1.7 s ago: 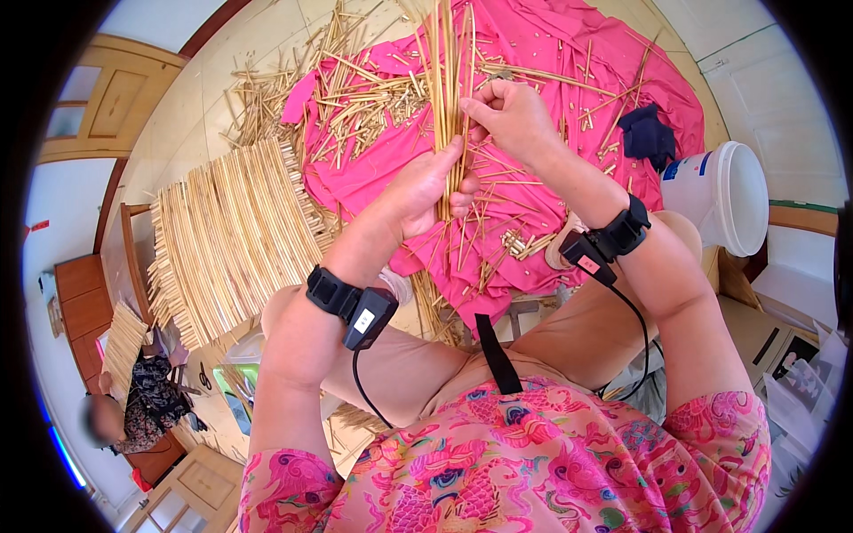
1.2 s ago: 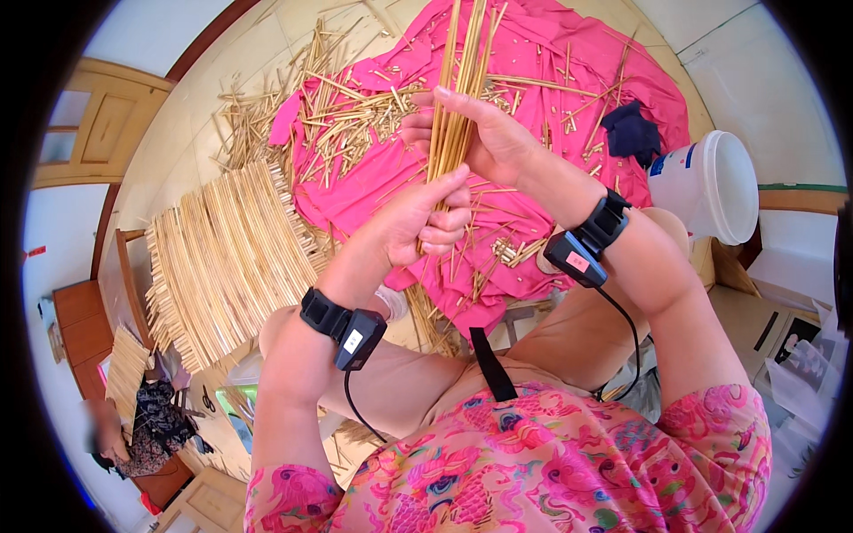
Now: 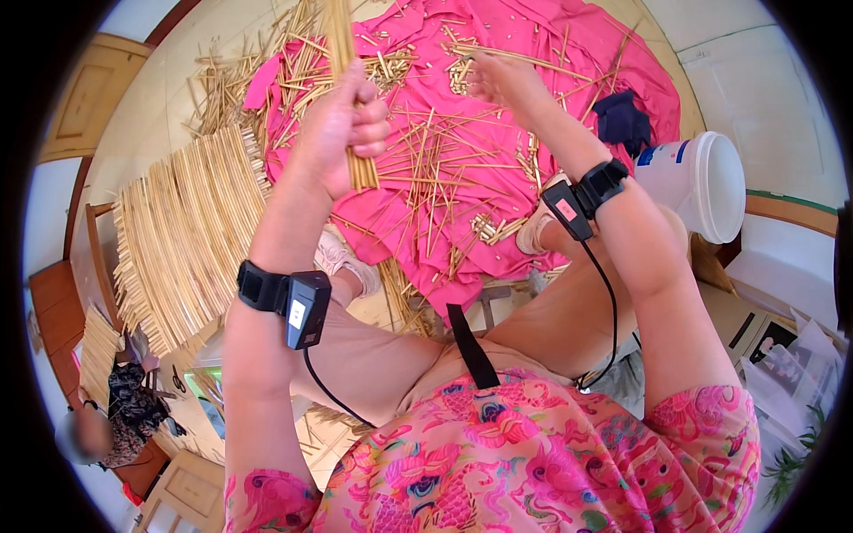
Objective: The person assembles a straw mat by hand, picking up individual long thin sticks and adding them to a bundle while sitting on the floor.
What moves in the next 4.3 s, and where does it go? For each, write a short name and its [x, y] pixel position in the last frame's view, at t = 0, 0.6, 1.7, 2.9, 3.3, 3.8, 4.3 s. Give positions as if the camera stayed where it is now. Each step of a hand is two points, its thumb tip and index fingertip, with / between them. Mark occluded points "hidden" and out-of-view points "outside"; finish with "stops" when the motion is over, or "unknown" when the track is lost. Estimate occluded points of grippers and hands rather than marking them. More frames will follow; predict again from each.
bundle of long straw sticks: [345, 67] [275, 67] [369, 63] [428, 75] [468, 85] [498, 41] [482, 51]
long thin straw stick: hidden [484, 156] [448, 74] [445, 76] hidden hidden hidden
left hand: [363, 62]/[366, 95] [294, 55]/[308, 75] [398, 79]/[394, 112] [432, 107]/[446, 138] [454, 115]/[463, 158] [387, 102]/[443, 106] [436, 83]/[458, 108]
right hand: [478, 57]/[472, 74] [505, 151]/[507, 154] [454, 81]/[446, 95] [429, 84]/[445, 93] [451, 36]/[461, 75] [482, 2]/[487, 45] [466, 5]/[478, 50]

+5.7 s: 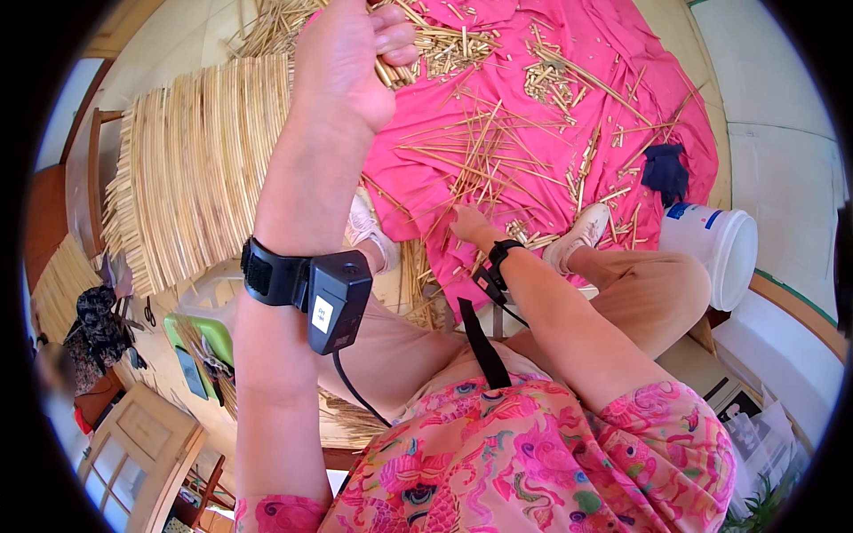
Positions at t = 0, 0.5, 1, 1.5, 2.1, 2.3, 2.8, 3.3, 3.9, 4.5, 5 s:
bundle of long straw sticks: [382, 64] [415, 61] [491, 27] [575, 104] [586, 114] [587, 116] [581, 118] [572, 117] [597, 138] [468, 42] [373, 39]
long thin straw stick: [440, 227] [481, 203] [596, 117] [606, 98] [597, 113] [590, 116] hidden hidden hidden hidden hidden
left hand: outside outside [511, 61]/[512, 89] [562, 132]/[562, 175] [575, 142]/[564, 186] [578, 154]/[558, 185] [582, 166]/[552, 195] [580, 165]/[564, 195] [594, 184]/[579, 207] [494, 57]/[483, 84] outside/[376, 8]
right hand: [450, 223]/[453, 207] [489, 212]/[482, 212] [628, 70]/[609, 71] [650, 61]/[636, 65] [642, 55]/[629, 55] [639, 55]/[628, 59] [633, 55]/[622, 62] [607, 55]/[597, 61] [641, 60]/[627, 86] [552, 37]/[527, 46] [492, 169]/[492, 165]

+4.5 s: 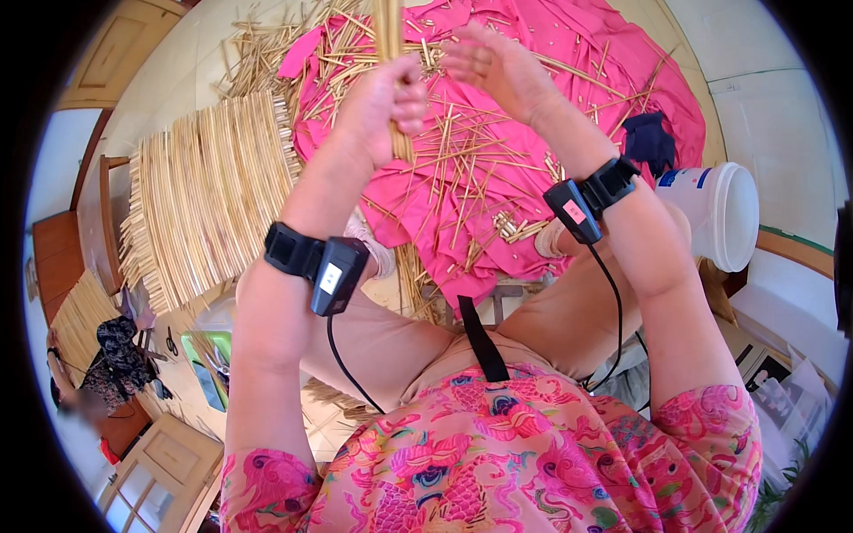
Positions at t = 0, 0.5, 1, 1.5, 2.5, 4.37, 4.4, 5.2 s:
bundle of long straw sticks: [391, 47] [313, 62] [315, 72] [338, 67] [335, 34] [401, 40] [401, 40] [376, 32]
long thin straw stick: hidden hidden hidden hidden [454, 89] [415, 61] [415, 61] hidden
small bunch of loose straw sticks: [460, 167] [460, 167] [463, 148] [488, 223] [491, 216] stops
left hand: [417, 54]/[410, 79] [304, 11]/[310, 38] [287, 20]/[298, 43] [318, 5]/[328, 32] [356, 14]/[361, 40] [429, 51]/[431, 83] [429, 51]/[430, 82] [400, 29]/[405, 56]
right hand: [476, 25]/[457, 39] [475, 167]/[475, 163] [461, 175]/[456, 160] [511, 197]/[511, 190] [464, 125]/[459, 125] [447, 139]/[454, 146] [446, 138]/[452, 146] [456, 112]/[465, 130]

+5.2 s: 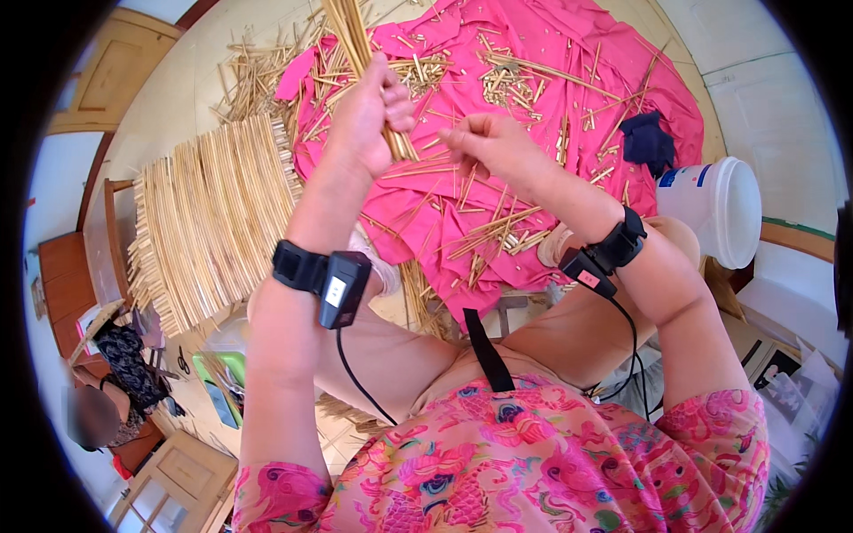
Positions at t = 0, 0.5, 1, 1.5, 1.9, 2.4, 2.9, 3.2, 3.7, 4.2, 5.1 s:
bundle of long straw sticks: [360, 60] [284, 79] [302, 107] [298, 107] [290, 97] [320, 84] [351, 96] [339, 86] [432, 94] [456, 107] [510, 89]
long thin straw stick: hidden [462, 126] [462, 126] [462, 126] [466, 126] [444, 111] [495, 72] [462, 143] [481, 113] [484, 113] hidden
left hand: [383, 55]/[390, 82] [297, 48]/[308, 67] [288, 54]/[298, 75] [282, 54]/[293, 75] [300, 48]/[313, 68] [310, 41]/[323, 62] [351, 35]/[353, 65] [366, 63]/[362, 93] [442, 108]/[445, 145] [461, 122]/[461, 156] [476, 108]/[508, 150]
right hand: [446, 134]/[456, 150] [484, 177]/[500, 181] [462, 188]/[462, 172] [463, 193]/[467, 192] [515, 154]/[517, 154] [475, 145]/[472, 142] [499, 77]/[489, 65] [517, 42]/[500, 53] [553, 15]/[544, 33] [524, 28]/[518, 45] [503, 27]/[516, 71]

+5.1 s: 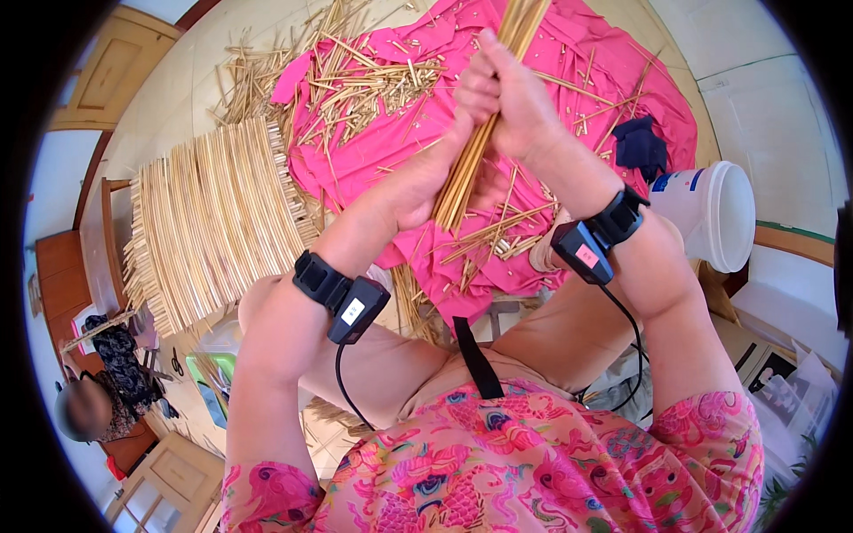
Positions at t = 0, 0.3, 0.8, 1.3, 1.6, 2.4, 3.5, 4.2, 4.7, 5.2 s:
bundle of long straw sticks: [494, 93] [517, 76] [507, 81] [429, 90] [240, 154] [193, 195] [178, 187] [160, 179] [160, 188] [178, 192]
left hand: [460, 113]/[494, 155] [415, 114]/[474, 129] [439, 105]/[478, 131] [432, 110]/[417, 140] [223, 98]/[228, 122] [177, 155]/[184, 171] [168, 155]/[174, 172] [165, 160]/[171, 176] [168, 173]/[173, 188] [168, 156]/[174, 174]
right hand: [487, 32]/[500, 76] [527, 6]/[529, 52] [517, 15]/[516, 60] [418, 11]/[421, 45] [395, 170]/[400, 167] [354, 226]/[350, 216] [344, 228]/[337, 215] [328, 215]/[323, 207] [324, 232]/[318, 223] [338, 190]/[336, 185]

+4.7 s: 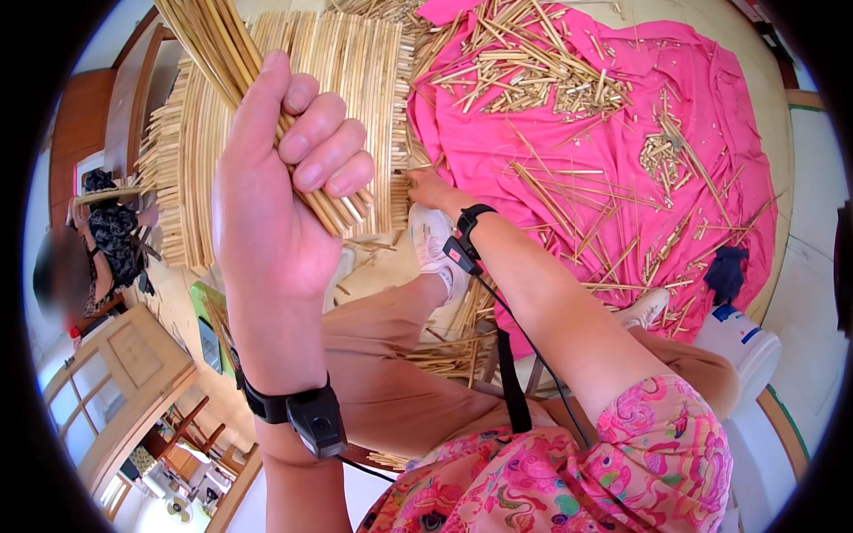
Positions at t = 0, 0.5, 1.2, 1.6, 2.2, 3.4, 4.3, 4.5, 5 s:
bundle of long straw sticks: [251, 91] [303, 130] [514, 146] [574, 147] hidden [647, 186] [641, 192] [638, 199] [630, 200]
small bunch of loose straw sticks: [589, 300] [589, 300] [589, 300] [589, 300] [578, 284] [566, 257] [559, 240] [557, 236] [555, 231]
left hand: [282, 61]/[289, 108] [310, 29]/[313, 86] outside/[511, 30] outside/[594, 37] [702, 45]/[692, 85] [718, 73]/[705, 117] [705, 69]/[694, 113] [704, 75]/[692, 119] [691, 73]/[679, 118]
right hand: [414, 190]/[409, 174] [465, 163]/[461, 153] [513, 241]/[511, 235] [563, 241]/[561, 233] [577, 287]/[577, 291] [541, 279]/[539, 280] [569, 250]/[574, 247] [575, 242]/[579, 236] [571, 228]/[571, 224]

